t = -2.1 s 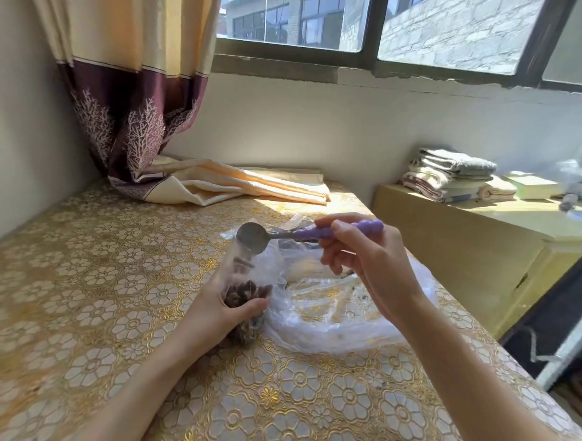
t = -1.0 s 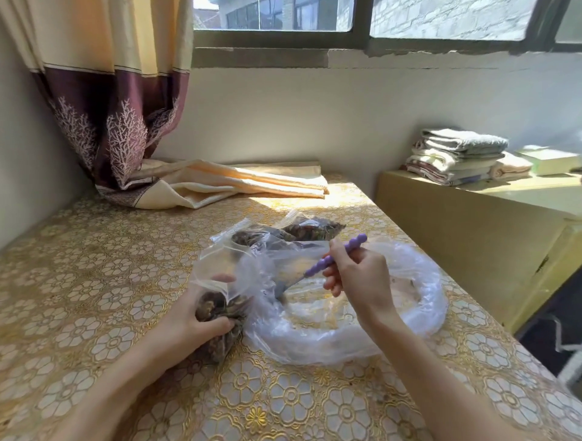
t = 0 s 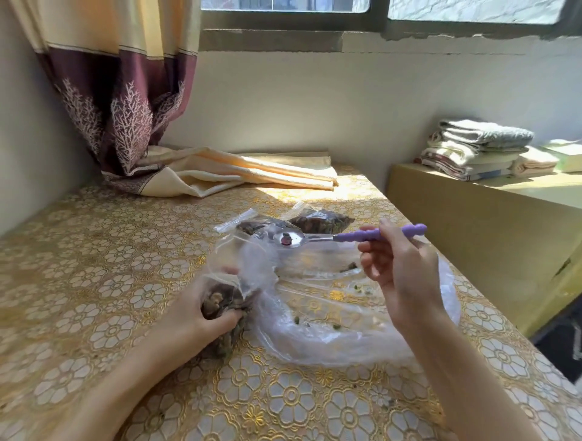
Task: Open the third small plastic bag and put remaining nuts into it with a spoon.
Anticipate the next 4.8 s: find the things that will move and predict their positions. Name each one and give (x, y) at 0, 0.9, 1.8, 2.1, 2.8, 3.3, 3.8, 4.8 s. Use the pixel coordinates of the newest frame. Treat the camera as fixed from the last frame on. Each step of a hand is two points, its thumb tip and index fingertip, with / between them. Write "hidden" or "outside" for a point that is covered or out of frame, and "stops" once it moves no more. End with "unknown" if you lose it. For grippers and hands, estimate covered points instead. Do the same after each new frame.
metal spoon with purple handle: (346, 237) (370, 255) (337, 278) (324, 280) (341, 263) (345, 216) (347, 218) (407, 251)
small clear zip bag of nuts: (226, 297) (226, 294) (223, 294) (222, 294) (223, 296) (235, 288) stops
left hand: (241, 313)/(244, 279) (241, 306)/(233, 287) (239, 306)/(232, 287) (237, 308)/(232, 288) (239, 308)/(234, 289) (253, 301)/(249, 277) (265, 288)/(247, 271) (259, 272)/(241, 261)
right hand: (377, 220)/(358, 235) (400, 210)/(384, 236) (356, 238)/(347, 265) (346, 248)/(331, 274) (373, 240)/(353, 259) (385, 195)/(353, 219) (384, 205)/(361, 212) (434, 218)/(414, 244)

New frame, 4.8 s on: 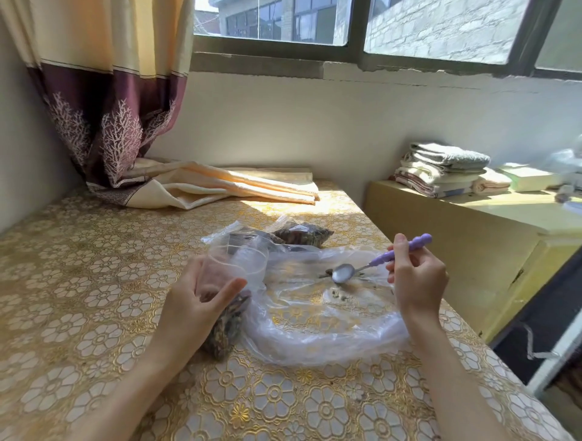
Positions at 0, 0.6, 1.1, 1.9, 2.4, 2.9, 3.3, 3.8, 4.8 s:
metal spoon with purple handle: (378, 261) (372, 263) (350, 268) (345, 242) (301, 244) (392, 260) (391, 287) (371, 288) (354, 240)
left hand: (247, 280)/(229, 270) (241, 288)/(225, 268) (241, 288)/(224, 269) (251, 301)/(233, 276) (252, 299)/(235, 276) (249, 301)/(241, 282) stops
right hand: (401, 232)/(384, 255) (398, 238)/(379, 257) (373, 246)/(359, 265) (379, 220)/(354, 244) (332, 229)/(311, 236) (415, 245)/(397, 257) (414, 274)/(397, 287) (398, 273)/(384, 288) (381, 229)/(366, 239)

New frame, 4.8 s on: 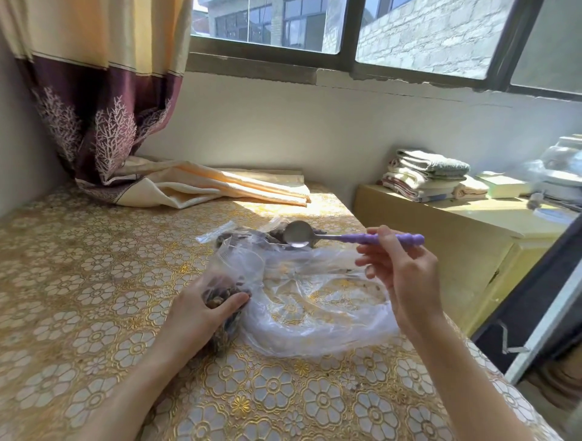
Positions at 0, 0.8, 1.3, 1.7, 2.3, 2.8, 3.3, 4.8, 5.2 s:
metal spoon with purple handle: (351, 238) (395, 279) (398, 277) (422, 285) (398, 280) (388, 241) (380, 316) (392, 314) (395, 311)
small clear zip bag of nuts: (228, 294) (235, 293) (235, 295) (234, 297) (210, 273) (261, 317) (264, 324) stops
large translucent plastic bag: (323, 300) (323, 300) (323, 300) (323, 300) (292, 313) (283, 315) stops
left hand: (247, 295)/(238, 281) (247, 295)/(232, 294) (247, 295)/(227, 300) (246, 295)/(229, 301) (229, 263)/(225, 265) (274, 307)/(271, 306) (280, 314)/(276, 316) stops
right hand: (376, 228)/(362, 238) (424, 261)/(404, 280) (425, 256)/(401, 273) (413, 241)/(409, 252) (355, 270)/(359, 265) (393, 184)/(374, 214) (396, 289)/(379, 311) (413, 285)/(390, 306) (421, 283)/(396, 305)

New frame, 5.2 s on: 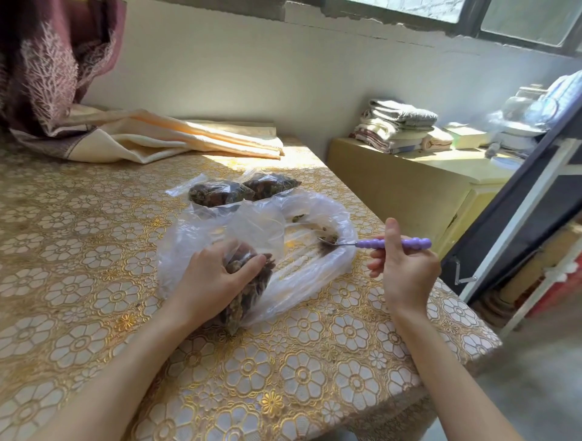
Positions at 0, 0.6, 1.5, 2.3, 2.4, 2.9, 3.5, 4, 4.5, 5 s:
metal spoon with purple handle: (367, 244) (358, 230) (356, 225) (349, 197) (361, 215) (345, 216) (331, 217) stops
small clear zip bag of nuts: (247, 266) (248, 268) (244, 261) stops
left hand: (264, 256)/(256, 257) (264, 256)/(257, 256) (266, 257)/(256, 248) (262, 251)/(251, 234) (262, 252)/(252, 237) (261, 253)/(251, 241) stops
right hand: (391, 216)/(369, 238) (370, 211)/(357, 227) (371, 210)/(360, 222) (375, 179)/(359, 195) (381, 196)/(366, 212) (361, 201)/(348, 215) (352, 201)/(336, 218) (355, 204)/(340, 216) (349, 209)/(339, 217) (352, 208)/(341, 218)

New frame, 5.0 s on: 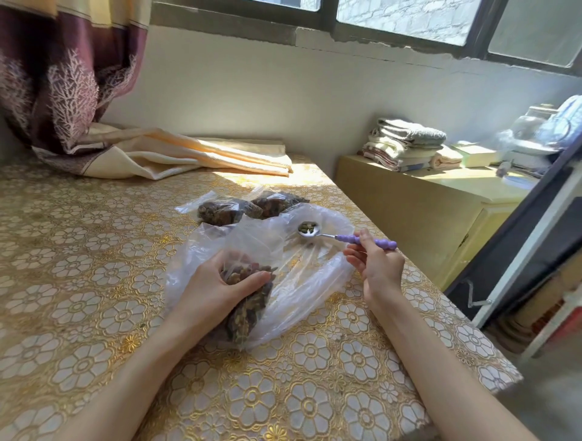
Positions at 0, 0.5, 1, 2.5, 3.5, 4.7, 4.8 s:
metal spoon with purple handle: (344, 238) (346, 225) (321, 213) (357, 191) (353, 213) (283, 278) (280, 270)
small clear zip bag of nuts: (247, 279) (248, 281) (248, 278) (109, 248) stops
large translucent plastic bag: (267, 270) (267, 270) (267, 270) (247, 275) (252, 281) (280, 258) (282, 257)
left hand: (271, 275)/(258, 264) (272, 275)/(259, 264) (269, 271)/(257, 259) (290, 278)/(295, 243) (309, 286)/(311, 266) (191, 200)/(218, 169) (201, 190)/(231, 165)
right hand: (361, 228)/(350, 239) (371, 210)/(354, 222) (347, 205)/(333, 209) (311, 185)/(322, 184) (312, 203)/(317, 202) (239, 270)/(232, 269) (237, 257)/(225, 250)

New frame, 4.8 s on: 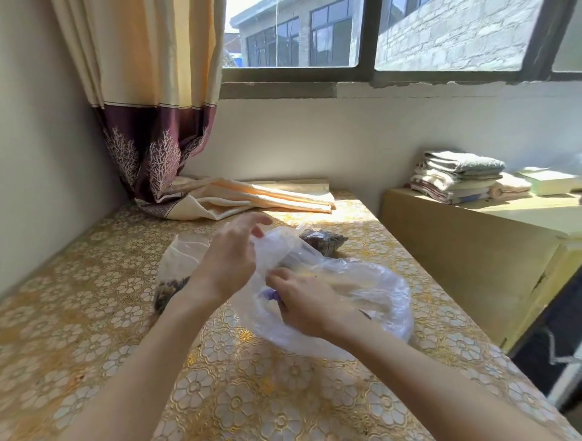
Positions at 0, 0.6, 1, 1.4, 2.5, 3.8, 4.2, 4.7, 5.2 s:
metal spoon with purple handle: (314, 306) (314, 266) (385, 252) (382, 286) (370, 287) (368, 281) (375, 297) (368, 281) (343, 253)
large translucent plastic bag: (316, 294) (308, 295) (306, 296) (300, 304) (305, 306) (309, 291) (312, 292) (311, 288) (293, 288)
left hand: (246, 236)/(270, 215) (243, 245)/(258, 226) (293, 301)/(297, 284) (318, 335)/(323, 319) (265, 264)/(256, 229) (284, 222)/(284, 221) (284, 219)/(284, 216) (282, 221)/(282, 211) (205, 241)/(173, 211)
right hand: (275, 292)/(266, 285) (297, 254)/(288, 259) (411, 214)/(383, 246) (386, 254)/(380, 287) (374, 264)/(366, 288) (379, 269)/(365, 281) (384, 284)/(371, 299) (380, 270)/(365, 281) (358, 240)/(342, 254)

